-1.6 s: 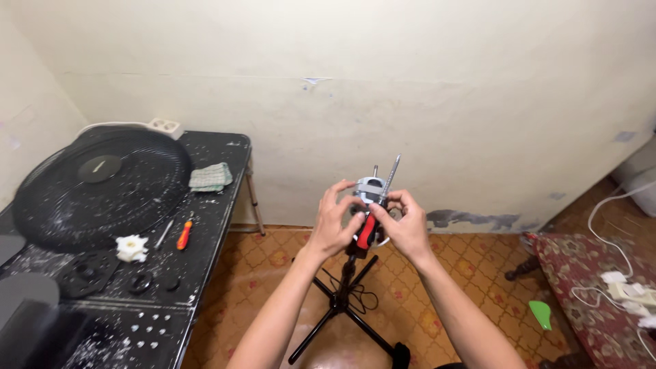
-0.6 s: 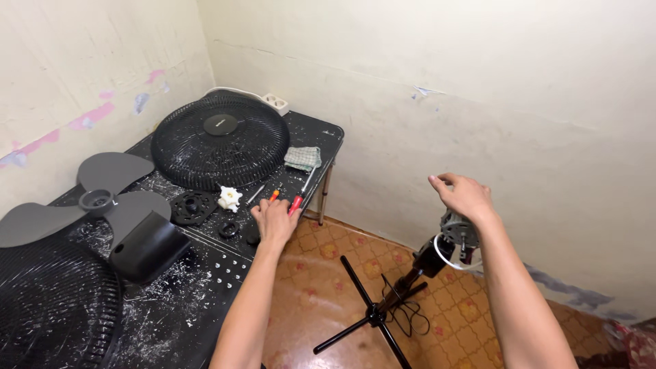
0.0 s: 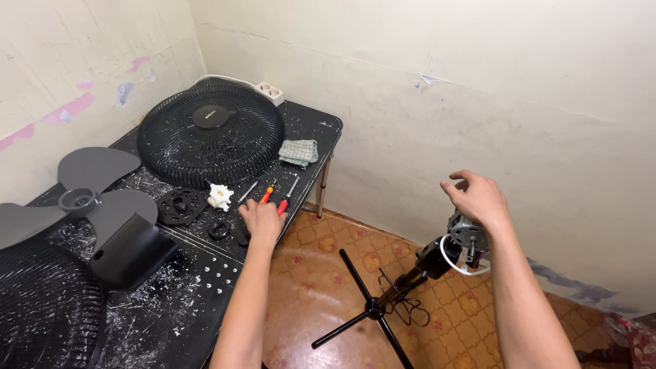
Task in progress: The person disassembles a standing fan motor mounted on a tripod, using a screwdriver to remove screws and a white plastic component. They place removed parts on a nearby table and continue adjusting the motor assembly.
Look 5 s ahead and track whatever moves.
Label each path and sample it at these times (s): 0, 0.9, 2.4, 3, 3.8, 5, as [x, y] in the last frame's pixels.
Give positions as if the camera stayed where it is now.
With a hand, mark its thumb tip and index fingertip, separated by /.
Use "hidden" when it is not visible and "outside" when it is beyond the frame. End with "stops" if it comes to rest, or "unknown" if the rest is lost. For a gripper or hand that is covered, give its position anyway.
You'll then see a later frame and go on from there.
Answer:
orange and red screwdriver: [266, 195] [266, 195] [343, 185] [487, 247] [526, 281] [510, 266]
fan motor on black stand: [468, 235] [468, 235] [468, 235] [468, 235] [481, 227] [488, 230]
left hand: [285, 215]/[273, 215] [271, 199]/[263, 199] [337, 196]/[334, 186] [480, 265]/[475, 250] [492, 247]/[505, 202] [501, 249]/[503, 218]
right hand: [443, 185]/[453, 178] [459, 185]/[459, 182] [517, 213]/[511, 210] [499, 278]/[493, 262] [533, 297]/[521, 287] [516, 270]/[504, 261]

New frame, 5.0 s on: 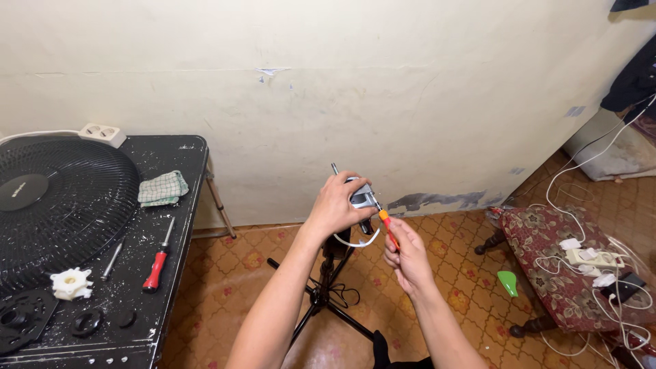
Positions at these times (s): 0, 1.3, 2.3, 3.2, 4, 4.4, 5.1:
orange and red screwdriver: [387, 222] [372, 250] [383, 248] [377, 226] [384, 228] stops
fan motor on black stand: [358, 199] [350, 201] [341, 188] [344, 199] [359, 197] stops
left hand: [373, 212]/[366, 183] [334, 224]/[329, 200] [358, 229]/[335, 219] [343, 227]/[327, 217] [336, 219]/[344, 214] [333, 219]/[348, 216] [366, 225]/[347, 218]
right hand: [392, 224]/[382, 220] [376, 257]/[372, 248] [384, 253]/[380, 243] [378, 229]/[375, 224] [393, 226]/[385, 231] [385, 234]/[389, 224] [404, 224]/[402, 216]

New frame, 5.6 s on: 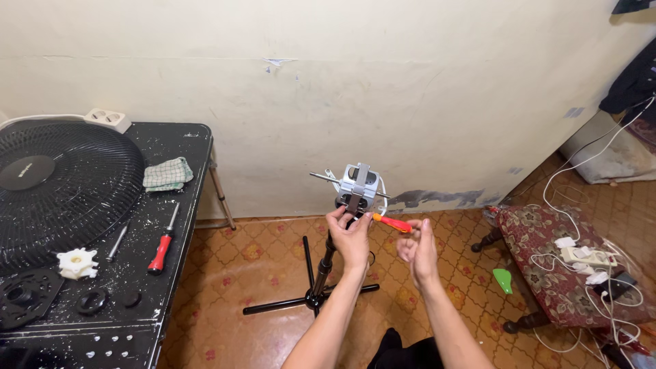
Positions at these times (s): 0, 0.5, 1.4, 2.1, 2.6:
left hand: [369, 214]/[347, 208] [365, 216]/[348, 207] [332, 212]/[350, 210] [326, 209]/[344, 210] [325, 208]/[343, 211]
right hand: [425, 222]/[407, 225] [409, 219]/[402, 235] [390, 223]/[390, 212] [381, 225]/[385, 217] [380, 227]/[384, 217]

